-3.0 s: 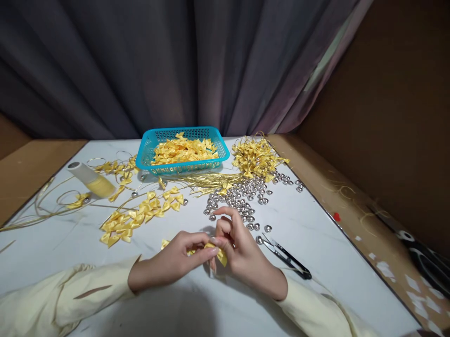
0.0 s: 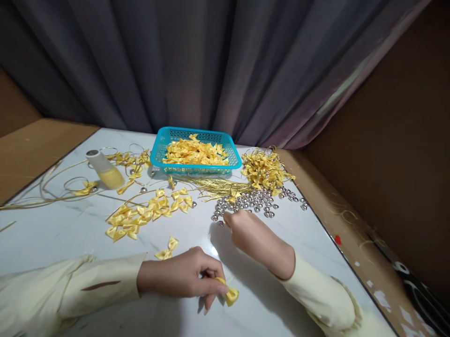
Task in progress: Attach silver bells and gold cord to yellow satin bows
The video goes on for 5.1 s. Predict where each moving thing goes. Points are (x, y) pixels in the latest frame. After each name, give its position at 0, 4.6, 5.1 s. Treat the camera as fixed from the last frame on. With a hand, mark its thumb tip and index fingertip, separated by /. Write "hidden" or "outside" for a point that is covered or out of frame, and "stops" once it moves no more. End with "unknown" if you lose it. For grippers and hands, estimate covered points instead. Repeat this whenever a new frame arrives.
yellow satin bow: (228, 292) (225, 240) (226, 236)
gold cord: hidden (330, 310) (290, 316)
left hand: (228, 289)/(223, 304) (223, 239)/(219, 255) (222, 235)/(225, 242)

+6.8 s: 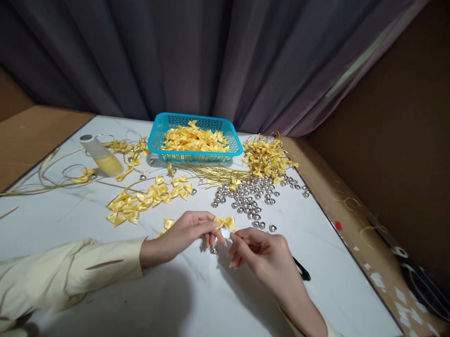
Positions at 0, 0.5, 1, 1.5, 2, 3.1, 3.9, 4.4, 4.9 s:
yellow satin bow: (225, 224) (224, 225) (224, 225) (223, 225) (223, 226) (220, 227) (223, 231) (222, 225) (227, 235)
gold cord: (231, 235) (229, 235) (228, 236) (228, 235) (227, 235) (225, 238) (224, 242) (224, 236) (225, 228)
left hand: (222, 224)/(222, 238) (224, 222)/(220, 238) (224, 219)/(219, 238) (223, 220)/(214, 238) (223, 221)/(213, 238) (216, 229)/(210, 246) (211, 241)/(221, 244) (208, 232)/(217, 243) (215, 243)/(220, 252)
right hand: (232, 237)/(230, 253) (233, 238)/(230, 256) (233, 237)/(230, 255) (231, 237)/(229, 255) (230, 237)/(229, 254) (229, 237)/(231, 261) (234, 242)/(223, 250) (235, 239)/(223, 240) (233, 231)/(236, 228)

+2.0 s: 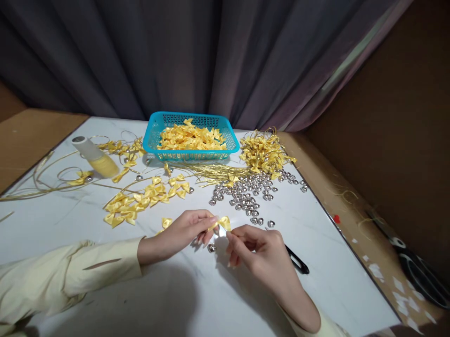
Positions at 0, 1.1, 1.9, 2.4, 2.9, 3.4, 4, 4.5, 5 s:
yellow satin bow: (221, 223) (218, 225) (220, 228) (220, 222) (225, 232) (230, 252) (235, 281) (234, 273) (227, 231)
silver bell: (211, 248) (213, 246) (213, 246) (213, 246) (214, 248) hidden hidden (232, 287) (230, 238)
gold cord: (225, 232) (223, 235) (222, 239) (221, 233) (223, 225) (241, 277) (251, 233) (296, 223) (312, 213)
left hand: (220, 218)/(211, 236) (213, 226)/(209, 243) (209, 239)/(219, 242) (206, 230)/(215, 240) (212, 241)/(218, 249) (212, 252)/(224, 256) (217, 269)/(228, 280) (213, 260)/(223, 282) (216, 234)/(211, 254)
right hand: (227, 234)/(227, 251) (227, 234)/(229, 258) (232, 239)/(220, 247) (232, 235)/(221, 237) (231, 228)/(234, 225) (215, 240)/(228, 263) (262, 186)/(277, 205) (353, 186)/(365, 196) unknown

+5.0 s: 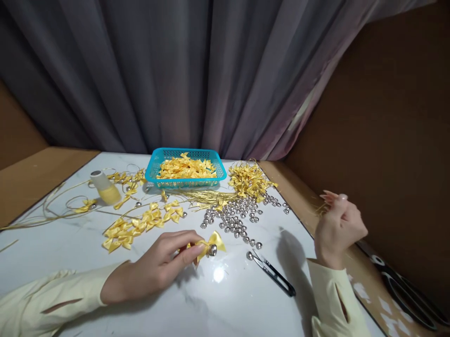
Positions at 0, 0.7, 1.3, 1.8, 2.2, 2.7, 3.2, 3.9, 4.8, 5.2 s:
yellow satin bow: (210, 244) (211, 237) (210, 236) (207, 234) (208, 236) (210, 239) (212, 258) (213, 253) (215, 247) (208, 251)
silver bell: (212, 250) (210, 245) (208, 245) (208, 245) (209, 247) (211, 246) (213, 266) (210, 266) (212, 253) hidden
gold cord: (271, 225) hidden hidden hidden hidden hidden hidden hidden (213, 268) (217, 267)
left hand: (201, 246)/(198, 265) (202, 239)/(203, 252) (204, 237)/(198, 255) (205, 235)/(197, 253) (203, 236)/(198, 252) (206, 236)/(197, 255) (209, 254)/(202, 274) (207, 251)/(199, 268) (209, 243)/(205, 256) (208, 244)/(216, 236)

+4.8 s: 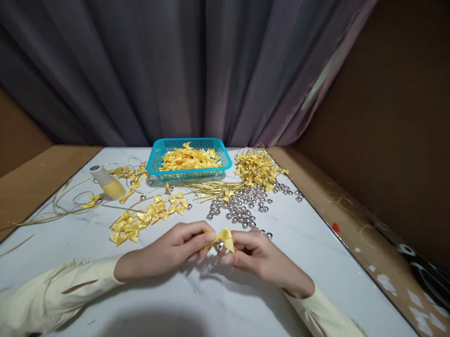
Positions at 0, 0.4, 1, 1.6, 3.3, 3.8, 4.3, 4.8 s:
yellow satin bow: (222, 240) (215, 244) (213, 234) (213, 227) (209, 249) stops
silver bell: (219, 246) hidden hidden (208, 232) (208, 255) stops
gold cord: (219, 264) (224, 262) (230, 260) (222, 232) hidden hidden hidden hidden
gold cord: hidden hidden hidden hidden (191, 188) (199, 178) (204, 165) (223, 209)
left hand: (215, 237)/(211, 250) (213, 239)/(222, 229) (218, 228)/(213, 254) (210, 222)/(205, 249) unknown
right hand: (218, 255)/(224, 266) (217, 242)/(218, 255) (219, 239)/(216, 249) (227, 231)/(226, 236) (202, 193)/(202, 197) (212, 178)/(209, 182) (221, 155)/(219, 154) (235, 197)/(234, 196)

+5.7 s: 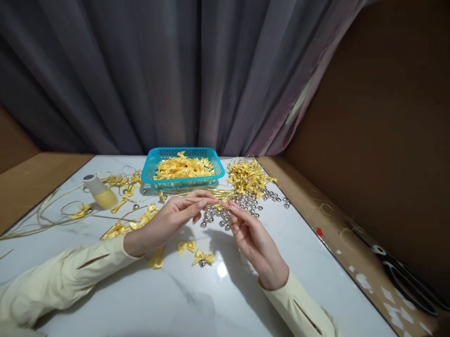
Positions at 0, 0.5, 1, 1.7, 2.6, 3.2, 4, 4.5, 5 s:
gold cord: (221, 203) (217, 212) (218, 214) (215, 254) (215, 257) (213, 256) (210, 255) stops
left hand: (206, 203)/(217, 204) (211, 210)/(214, 217) (211, 208)/(208, 218) (209, 260)/(205, 270) (211, 266)/(210, 272) (210, 262)/(203, 270) (209, 261)/(206, 269) (211, 262)/(210, 264) (208, 261)/(209, 265)
right hand: (232, 207)/(231, 201) (232, 220)/(228, 207) (229, 216)/(223, 214) (225, 254)/(221, 230) (221, 262)/(218, 236) (211, 261)/(208, 264) (215, 255)/(211, 266) stops

